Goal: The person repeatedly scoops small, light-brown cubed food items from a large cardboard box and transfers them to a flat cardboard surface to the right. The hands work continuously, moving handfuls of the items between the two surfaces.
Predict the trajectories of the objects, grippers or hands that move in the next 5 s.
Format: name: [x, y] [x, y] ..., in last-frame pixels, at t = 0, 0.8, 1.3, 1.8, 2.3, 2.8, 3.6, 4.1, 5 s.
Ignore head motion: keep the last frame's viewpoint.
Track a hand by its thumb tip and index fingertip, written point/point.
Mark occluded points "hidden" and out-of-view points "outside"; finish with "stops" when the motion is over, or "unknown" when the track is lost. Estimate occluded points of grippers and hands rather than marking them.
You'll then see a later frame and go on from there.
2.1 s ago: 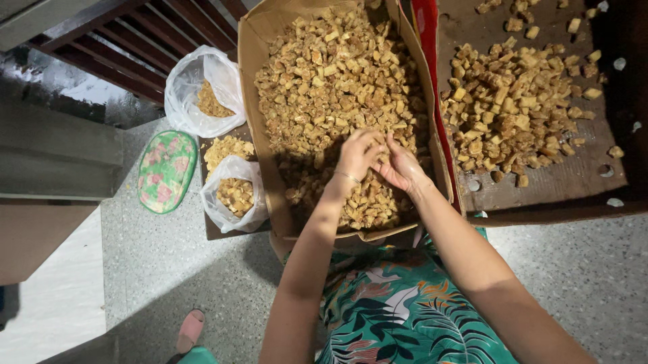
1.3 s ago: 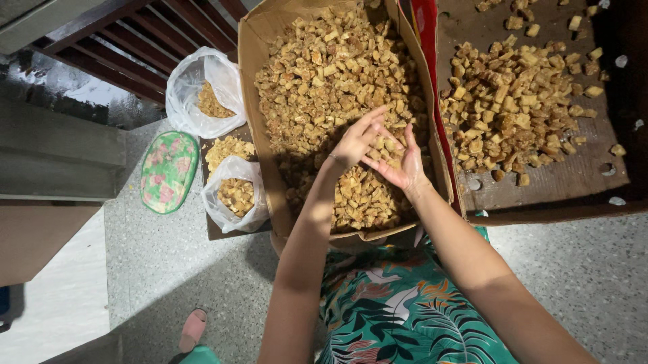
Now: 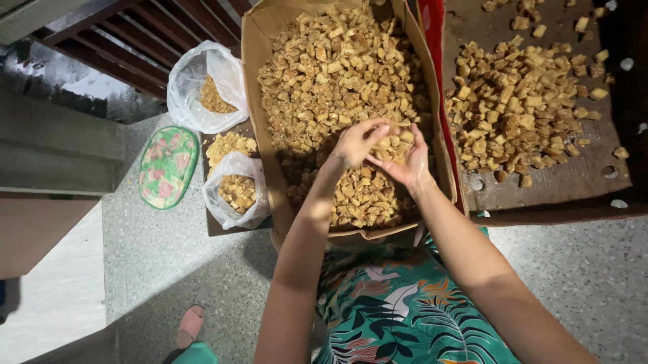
handful of light-brown food cubes: [395, 145] [395, 145] [405, 139] [391, 145] [497, 78] hidden hidden hidden hidden
handful of light-brown food cubes: hidden hidden hidden hidden hidden hidden [403, 150] [408, 138] [411, 137]
left hand: [381, 129]/[386, 127] [383, 104]/[399, 100] [391, 157]/[386, 148] [372, 124]/[372, 119] [338, 141]/[335, 132] [417, 186]/[413, 157] [406, 132]/[400, 110] [355, 142]/[357, 137] [262, 152]/[260, 147]
right hand: [413, 124]/[386, 119] [416, 123]/[385, 118] [428, 122]/[402, 113] [412, 124]/[384, 119] [540, 52]/[501, 44] [490, 58]/[494, 56] [418, 121]/[393, 122] [428, 119]/[407, 109] [430, 115]/[408, 116]

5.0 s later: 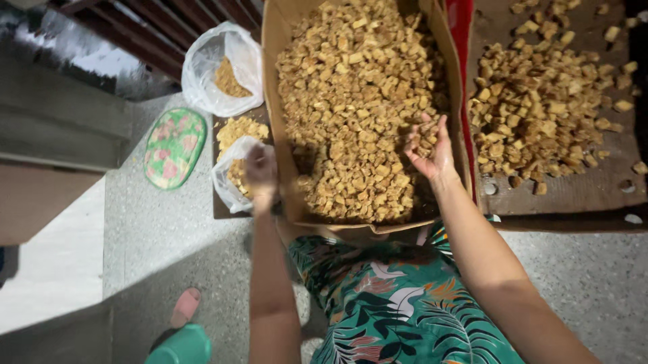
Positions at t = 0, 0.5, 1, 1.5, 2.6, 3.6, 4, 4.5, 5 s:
handful of light-brown food cubes: [425, 138] [412, 138] [412, 145] [409, 147] [413, 140] [423, 138] [410, 145] stops
left hand: [274, 141]/[273, 136] [369, 148]/[368, 132] [405, 142]/[406, 128] [404, 137]/[403, 127] [384, 126]/[390, 124] [376, 143]/[373, 124] [388, 139]/[401, 123] [388, 107]/[403, 110] [391, 97]/[411, 95]
right hand: [446, 116]/[423, 115] [430, 119]/[404, 109] [428, 121]/[407, 117] [423, 123]/[396, 125] [433, 125]/[414, 112] [442, 121]/[423, 112] [432, 120]/[400, 118] [432, 120]/[399, 121] [426, 124]/[400, 120]

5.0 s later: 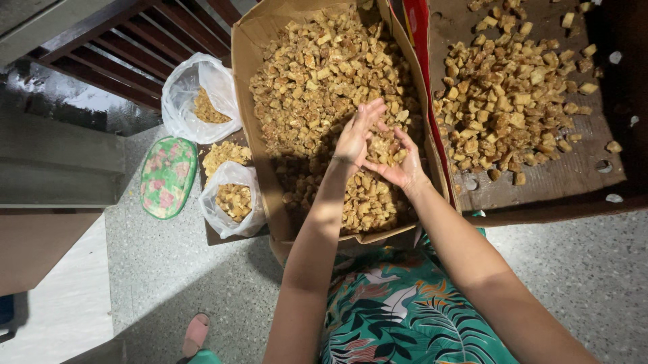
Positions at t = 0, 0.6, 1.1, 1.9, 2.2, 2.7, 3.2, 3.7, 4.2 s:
handful of light-brown food cubes: [384, 148] [384, 145] [410, 142] hidden hidden hidden hidden hidden hidden
left hand: [359, 106]/[380, 100] [362, 131]/[366, 127] [359, 129]/[366, 115] [367, 138]/[365, 135] [351, 144]/[364, 146] [359, 165]/[346, 145] [371, 198]/[362, 169] [365, 163]/[374, 147] [357, 140]/[365, 121]
right hand: [398, 127]/[374, 125] [400, 126]/[381, 123] [423, 119]/[411, 122] [373, 139]/[371, 143] [374, 147]/[365, 154] [437, 89]/[425, 98] [405, 113]/[405, 113] [379, 136]/[358, 141] [392, 131]/[364, 133]

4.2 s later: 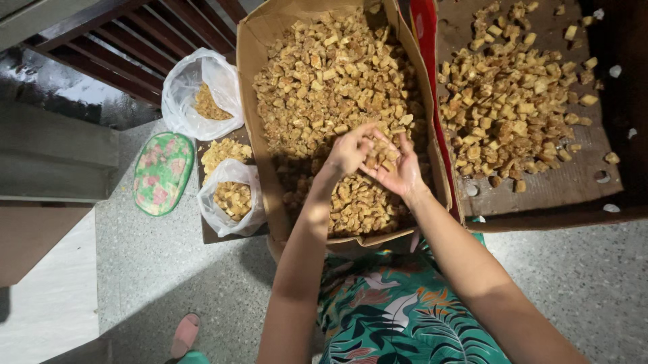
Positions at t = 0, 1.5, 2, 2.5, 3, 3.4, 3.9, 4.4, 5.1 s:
handful of light-brown food cubes: [383, 156] [390, 164] [398, 154] [385, 155] [389, 155] [392, 153] [392, 153] [380, 166] [377, 170]
left hand: [366, 142]/[374, 123] [220, 137]/[217, 126] [378, 215]/[368, 181] [378, 146]/[378, 135] [389, 111]/[409, 119] [315, 137]/[319, 127] [334, 152]/[326, 141] [369, 154]/[363, 140] [366, 154]/[366, 146]
right hand: [401, 135]/[373, 136] [395, 142]/[380, 144] [412, 136]/[397, 137] [403, 131]/[374, 132] [400, 137]/[376, 132] [409, 131]/[389, 131] [412, 134]/[391, 133] [379, 141]/[372, 145] [374, 145]/[368, 148]

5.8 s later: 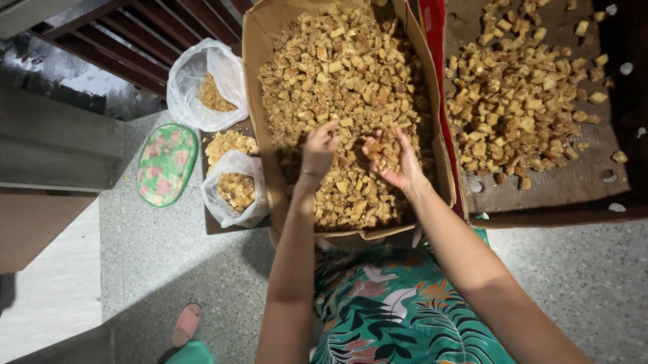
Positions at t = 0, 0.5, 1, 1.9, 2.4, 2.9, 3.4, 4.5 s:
handful of light-brown food cubes: hidden hidden hidden [389, 145] [380, 161] [384, 162] [378, 156] [384, 159]
left hand: [335, 137]/[337, 121] [347, 176]/[321, 141] [355, 175]/[347, 147] [374, 122]/[385, 119] [381, 127]/[376, 123] [374, 133]/[374, 124] [352, 121]/[363, 119] [360, 141]/[363, 131]
right hand: [400, 126]/[375, 131] [511, 19]/[527, 15] [388, 128]/[388, 120] [410, 124]/[382, 121] [381, 141]/[369, 137] [384, 137]/[372, 139] [378, 143]/[369, 141] [380, 144]/[378, 129]

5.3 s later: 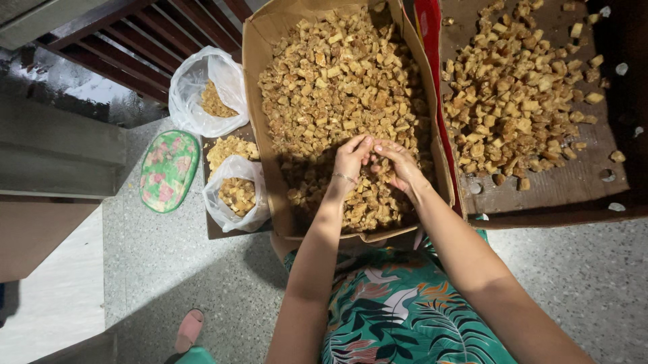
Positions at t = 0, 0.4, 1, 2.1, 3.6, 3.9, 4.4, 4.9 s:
handful of light-brown food cubes: [383, 165] [383, 161] [381, 161] [407, 130] hidden hidden hidden hidden
handful of light-brown food cubes: hidden hidden hidden hidden [400, 123] [385, 146] [368, 166] [373, 159]
left hand: [370, 137]/[375, 134] [362, 135]/[372, 130] [362, 138]/[373, 128] [390, 227]/[382, 181] [393, 204]/[400, 195] [356, 153]/[355, 146] [355, 143]/[355, 148] [236, 166]/[235, 170]
right hand: [377, 146]/[372, 145] [389, 135]/[377, 142] [382, 143]/[376, 142] [434, 102]/[411, 105] [411, 98]/[395, 103] [397, 125]/[385, 130] [361, 151]/[356, 150] [385, 140]/[365, 140]

